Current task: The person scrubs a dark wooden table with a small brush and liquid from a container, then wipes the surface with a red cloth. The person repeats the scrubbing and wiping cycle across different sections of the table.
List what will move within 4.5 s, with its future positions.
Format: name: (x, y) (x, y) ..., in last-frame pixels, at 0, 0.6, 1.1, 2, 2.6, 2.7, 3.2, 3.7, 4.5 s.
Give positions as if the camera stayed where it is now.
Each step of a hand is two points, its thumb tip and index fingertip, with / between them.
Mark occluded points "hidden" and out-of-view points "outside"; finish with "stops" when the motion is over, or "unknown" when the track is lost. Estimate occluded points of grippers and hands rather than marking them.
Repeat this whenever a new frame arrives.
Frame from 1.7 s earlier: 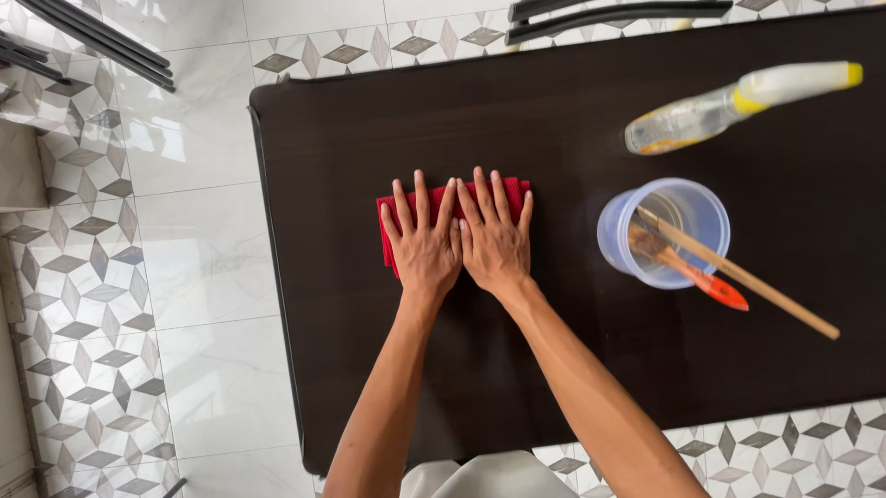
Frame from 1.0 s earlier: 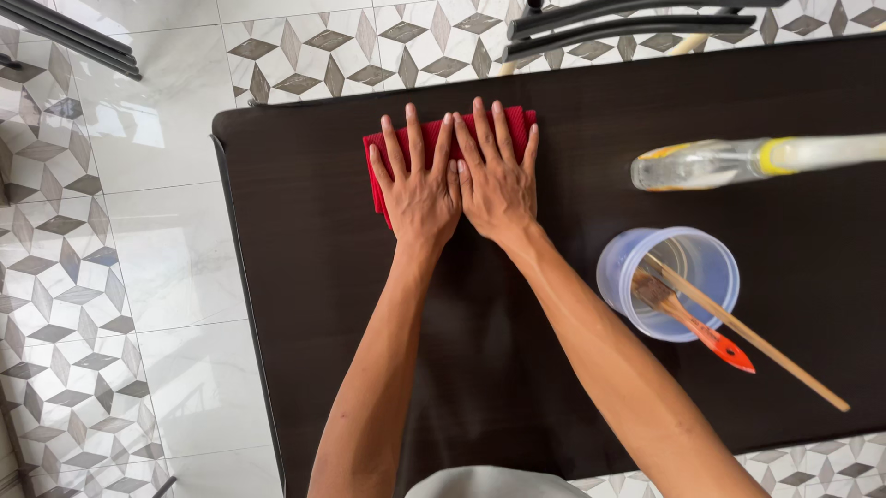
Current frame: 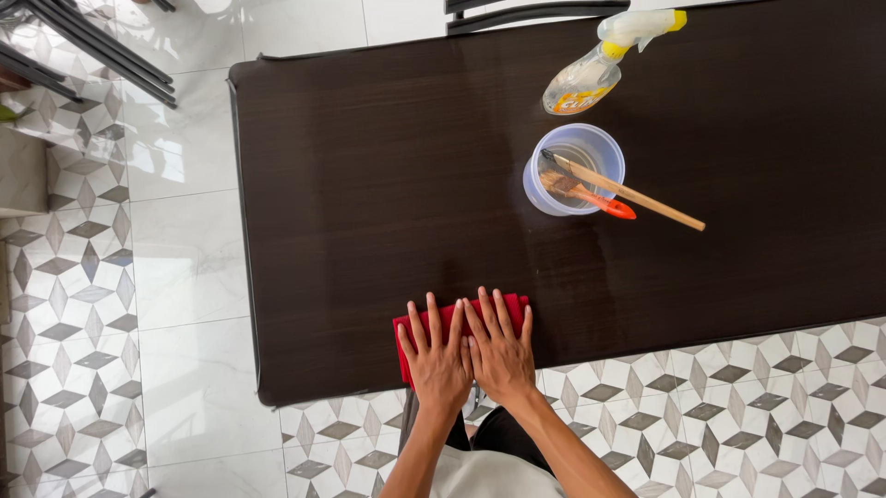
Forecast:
red folded cloth: (462, 343) (453, 153) (451, 102) (473, 358) (465, 298) (460, 268) (453, 128) (454, 111) (474, 343)
left hand: (466, 338)/(458, 303) (456, 146)/(453, 113) (453, 93)/(449, 60) (477, 356)/(469, 321) (469, 294)/(462, 262) (464, 264)/(457, 232) (455, 122)/(451, 90) (458, 109)/(452, 78) (477, 341)/(468, 307)
right hand: (470, 339)/(468, 302) (462, 152)/(461, 116) (460, 101)/(456, 63) (480, 356)/(476, 317) (473, 297)/(469, 260) (467, 266)/(465, 229) (460, 126)/(459, 90) (464, 113)/(460, 76) (481, 343)/(477, 304)

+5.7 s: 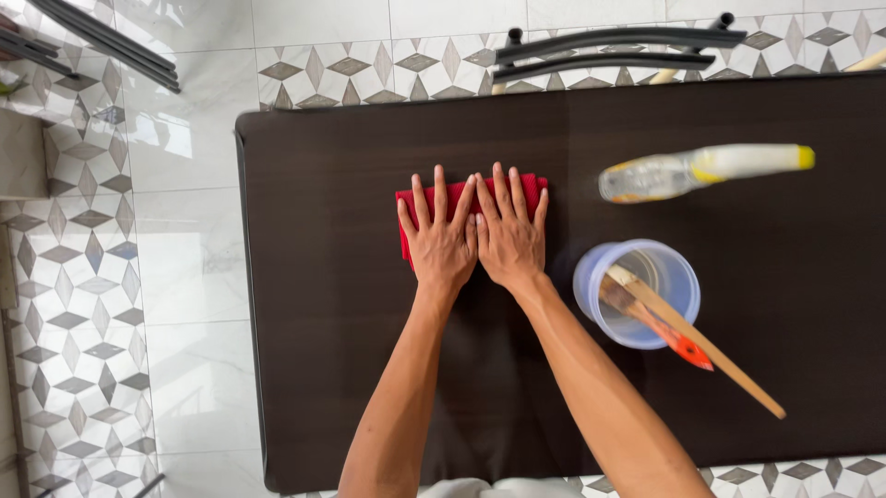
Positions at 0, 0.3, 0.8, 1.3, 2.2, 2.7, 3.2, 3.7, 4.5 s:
red folded cloth: (472, 220) (462, 121) (456, 221) (446, 475) (402, 321) (379, 134) (374, 169) (357, 432) (310, 389)
left hand: (475, 215)/(472, 176) (468, 134)/(466, 94) (464, 214)/(458, 176) (457, 404)/(451, 367) (428, 289)/(423, 252) (410, 141)/(406, 103) (406, 168)/(400, 129) (397, 367)/(392, 329) (371, 336)/(367, 300)
right hand: (479, 217)/(480, 175) (473, 138)/(474, 94) (469, 218)/(468, 174) (462, 399)/(461, 358) (434, 289)/(436, 248) (415, 144)/(416, 101) (410, 169)/(411, 125) (405, 362)/(405, 320) (380, 334)/(383, 293)

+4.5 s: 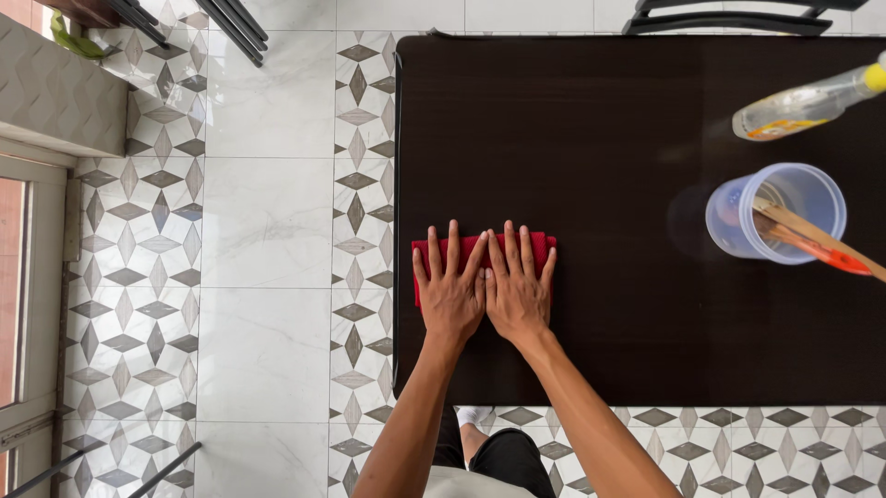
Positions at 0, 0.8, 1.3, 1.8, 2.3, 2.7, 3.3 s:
red folded cloth: (483, 273) (466, 56) (448, 216) (460, 426) (475, 425) (481, 411) (582, 415)
left hand: (484, 269)/(484, 233) (476, 89)/(477, 53) (461, 223)/(460, 186) (466, 378)/(463, 341) (425, 369)/(426, 340) (428, 352)/(427, 338) (743, 412)/(772, 371)
right hand: (488, 271)/(493, 232) (478, 93)/(485, 56) (465, 227)/(471, 187) (470, 376)/(472, 337) (510, 362)/(504, 329) (524, 354)/(526, 346) (588, 337)/(597, 311)

